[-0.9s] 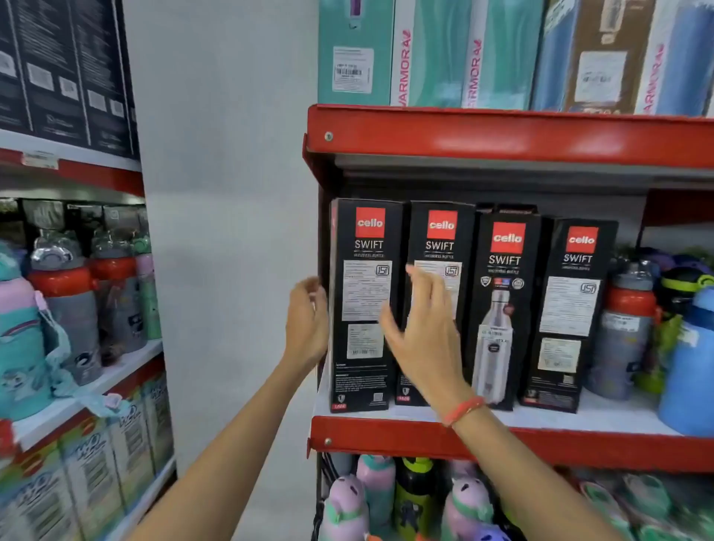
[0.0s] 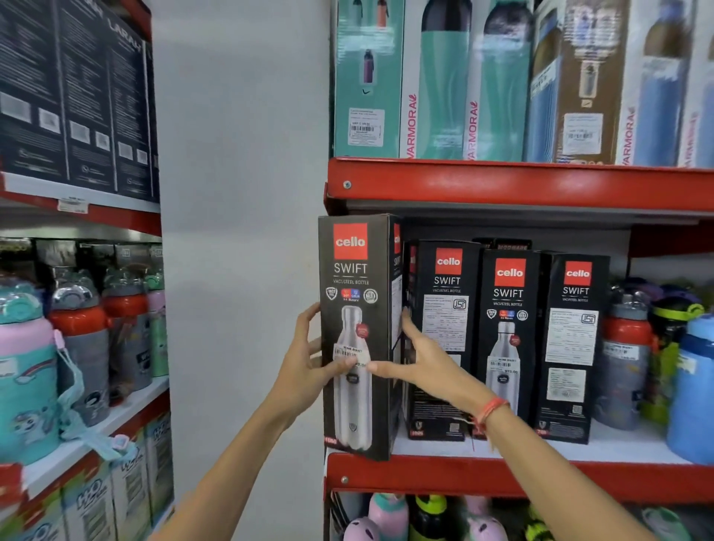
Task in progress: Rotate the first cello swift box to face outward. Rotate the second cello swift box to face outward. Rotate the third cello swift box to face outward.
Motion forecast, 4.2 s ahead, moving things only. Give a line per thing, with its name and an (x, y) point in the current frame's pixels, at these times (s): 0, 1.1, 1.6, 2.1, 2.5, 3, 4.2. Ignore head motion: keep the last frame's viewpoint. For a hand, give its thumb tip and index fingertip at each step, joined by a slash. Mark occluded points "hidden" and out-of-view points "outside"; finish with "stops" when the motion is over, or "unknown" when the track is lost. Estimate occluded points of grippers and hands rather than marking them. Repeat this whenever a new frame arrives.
black Cello Swift bottle box: (442, 339) (448, 336) (474, 333) (458, 327) (440, 336) (451, 335) (440, 337)
left hand: (353, 359)/(329, 307) (373, 350)/(353, 322) (457, 360)/(429, 324) (468, 357)/(419, 304) (440, 362)/(406, 327) (470, 350)/(470, 312) (574, 372)/(528, 332)
right hand: (363, 366)/(394, 307) (408, 343)/(475, 306) (474, 346)/(516, 279) (461, 338)/(468, 293) (448, 340)/(470, 296) (551, 324)/(592, 300) (582, 335)/(588, 294)

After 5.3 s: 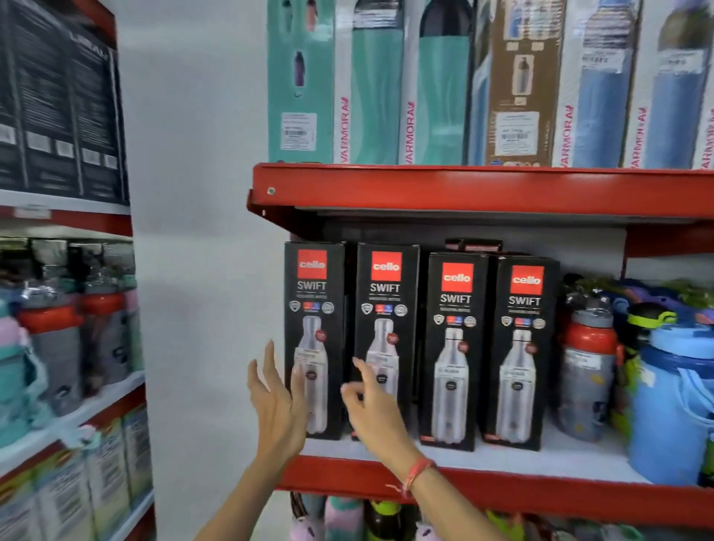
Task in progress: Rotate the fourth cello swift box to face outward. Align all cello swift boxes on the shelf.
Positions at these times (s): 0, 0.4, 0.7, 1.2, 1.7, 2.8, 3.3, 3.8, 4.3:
black Cello Swift bottle box: (385, 340) (385, 340) (385, 340) (385, 340) (387, 341) (399, 354) stops
black Cello Swift bottle box: (454, 350) (454, 350) (454, 350) (454, 350) (454, 350) (454, 350) (456, 348) (471, 357) (477, 362)
left hand: (302, 365)/(274, 341) (278, 378)/(284, 352) (258, 399)/(280, 370) (312, 405)/(320, 378) (388, 394)/(357, 379) (380, 412)/(391, 396) (475, 393)/(432, 382) (462, 412)/(440, 398) (455, 426)/(437, 417)
right hand: (344, 384)/(351, 351) (306, 396)/(340, 357) (319, 416)/(345, 372) (391, 401)/(400, 375) (408, 390)/(415, 372) (477, 408)/(464, 390) (492, 395)/(488, 381) (506, 407)/(491, 400) (519, 421)/(500, 413)

